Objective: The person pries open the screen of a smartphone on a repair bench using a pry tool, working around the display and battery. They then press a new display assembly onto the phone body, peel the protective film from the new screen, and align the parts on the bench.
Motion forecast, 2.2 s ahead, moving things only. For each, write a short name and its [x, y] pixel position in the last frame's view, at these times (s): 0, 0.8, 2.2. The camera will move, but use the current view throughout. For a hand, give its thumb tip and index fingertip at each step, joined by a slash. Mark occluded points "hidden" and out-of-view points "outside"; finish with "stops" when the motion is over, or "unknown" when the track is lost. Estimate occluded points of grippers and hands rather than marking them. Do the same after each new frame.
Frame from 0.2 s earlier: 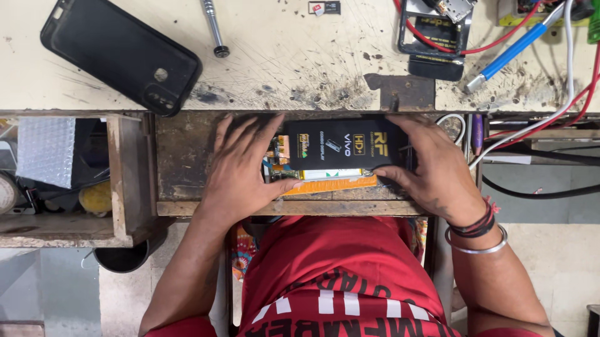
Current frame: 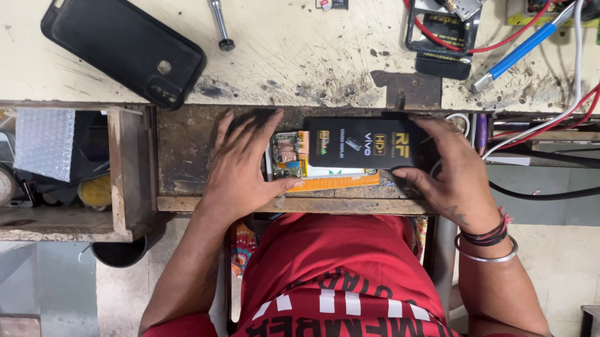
black Vivo replacement display assembly: [367, 143] [390, 143] [389, 144]
left hand: [300, 187]/[278, 109] [297, 191]/[282, 120] [281, 178]/[274, 162]
right hand: [394, 173]/[417, 118] [411, 178]/[438, 118] [415, 168]/[442, 130]

